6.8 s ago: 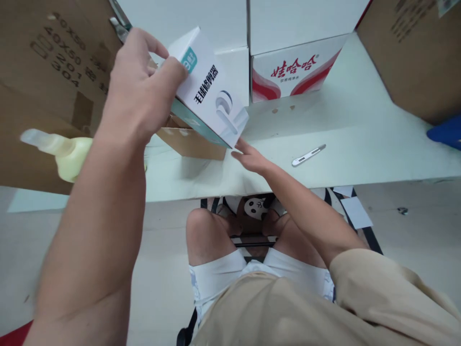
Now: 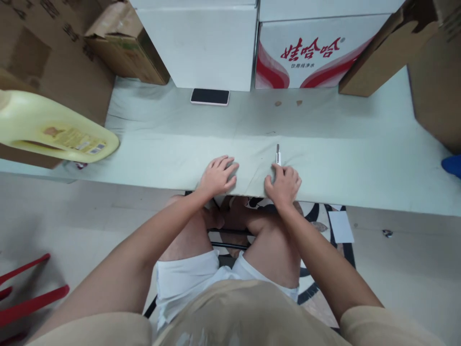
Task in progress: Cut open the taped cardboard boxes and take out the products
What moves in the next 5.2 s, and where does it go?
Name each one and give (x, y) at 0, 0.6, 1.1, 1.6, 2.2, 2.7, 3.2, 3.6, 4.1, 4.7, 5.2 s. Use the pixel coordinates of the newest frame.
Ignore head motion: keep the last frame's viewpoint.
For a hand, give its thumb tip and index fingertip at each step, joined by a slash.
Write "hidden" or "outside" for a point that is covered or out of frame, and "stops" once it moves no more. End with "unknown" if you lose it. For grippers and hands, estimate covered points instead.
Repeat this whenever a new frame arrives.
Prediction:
white utility knife: (279, 158) (268, 157) (269, 156) (273, 157) (275, 160) (278, 166) (282, 172) (285, 177) (192, 164) (192, 161) (219, 157)
cardboard box with green print: (130, 46) (130, 46) (136, 42) (121, 63) (174, 128) (226, 156) (227, 158) (229, 159) (225, 162) stops
left hand: (235, 177)/(237, 166) (169, 104)/(165, 98) (149, 61)/(105, 29) (145, 92)/(104, 69) (166, 167)/(144, 132) (191, 159)/(193, 146) (191, 157)/(192, 145) (193, 153)/(194, 142) (196, 154)/(197, 144) stops
right hand: (270, 177)/(273, 166) (269, 177)/(274, 171) (270, 177)/(272, 171) (271, 178)/(274, 169) (271, 177)/(273, 169) (273, 176)/(275, 174) (274, 176)/(274, 172) (285, 174)/(286, 165) (225, 164)/(221, 156) (220, 160)/(216, 152) (244, 159)/(239, 153)

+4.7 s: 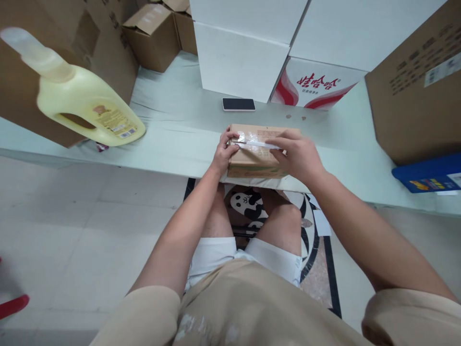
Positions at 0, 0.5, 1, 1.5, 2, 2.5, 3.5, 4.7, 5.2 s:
white utility knife: (258, 145) (273, 146) (294, 148) (302, 146) (316, 148) (314, 165) (366, 177) stops
cardboard box with green print: (259, 153) (261, 152) (265, 152) (266, 150) (267, 150) (269, 150) (288, 158) (284, 152) (276, 151)
light blue product box: hidden hidden hidden hidden hidden hidden (290, 154) (290, 154) (287, 144)
left hand: (238, 146)/(238, 137) (238, 146)/(238, 137) (238, 145)/(238, 137) (237, 146)/(237, 137) (236, 146)/(237, 136) (236, 144)/(234, 136) (243, 170)/(254, 164) (235, 154)/(232, 158) (258, 154)/(248, 130)
right hand: (272, 148)/(263, 143) (288, 149)/(278, 146) (310, 151)/(301, 146) (317, 151)/(308, 147) (331, 154)/(323, 148) (315, 174)/(314, 168) (302, 174)/(292, 172) (310, 156)/(302, 160) (291, 156)/(289, 143)

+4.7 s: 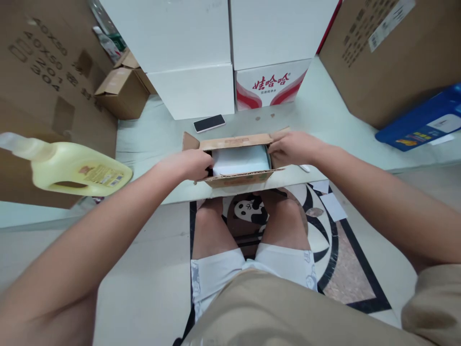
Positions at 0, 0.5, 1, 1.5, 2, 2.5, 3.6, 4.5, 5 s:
cardboard box with green print: (239, 161) (237, 160) (235, 163) (234, 162) (231, 136) stops
light blue product box: (240, 161) (241, 153) (238, 152) (234, 152) (255, 160) (299, 176) (287, 198) (260, 139) (216, 30)
left hand: (205, 174)/(206, 177) (228, 166)/(216, 146) (229, 160)/(221, 148) (225, 148)/(218, 142) unknown
right hand: (275, 153)/(273, 158) (262, 157)/(258, 146) (239, 150)/(243, 149) (242, 139)/(244, 139) unknown

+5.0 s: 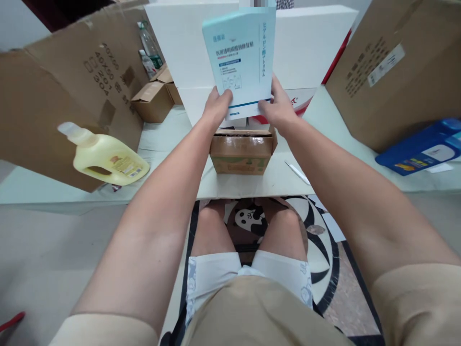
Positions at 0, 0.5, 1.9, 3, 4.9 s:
white utility knife: (297, 173) (297, 173) (297, 173) (297, 173) (260, 162)
cardboard box with green print: (242, 151) (242, 151) (242, 148) (326, 110) (316, 100)
light blue product box: (241, 63) (357, 111) (304, 102) (304, 102) hidden
small plain taped cardboard box: hidden hidden (190, 108) (190, 108) (181, 116)
left hand: (227, 95)/(229, 90) (235, 179)/(236, 184) (237, 194)/(241, 187) (237, 193)/(240, 187) (181, 129)/(164, 120)

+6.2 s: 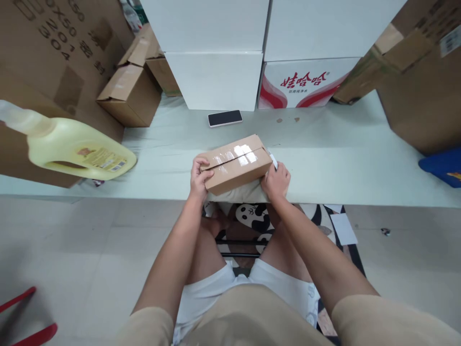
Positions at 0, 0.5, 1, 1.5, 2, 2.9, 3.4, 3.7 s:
white utility knife: (274, 161) (276, 159) (290, 174) (267, 170) (279, 168) (307, 168) (315, 176) (315, 176)
small plain taped cardboard box: (235, 165) (235, 163) (243, 175) (242, 177) (241, 175) (245, 172) (251, 180) (247, 182)
left hand: (212, 172)/(204, 165) (211, 169)/(205, 161) (218, 177)/(215, 167) (220, 176)/(217, 168) (220, 175)/(217, 167) (218, 172)/(213, 159) (211, 179)/(216, 182) (220, 197)/(235, 187)
right hand: (267, 173)/(269, 163) (270, 172)/(271, 161) (290, 179)/(288, 171) (279, 173)/(271, 170) (295, 172)/(284, 168) (305, 172)/(301, 164) (285, 182)/(278, 184) (280, 197)/(260, 187)

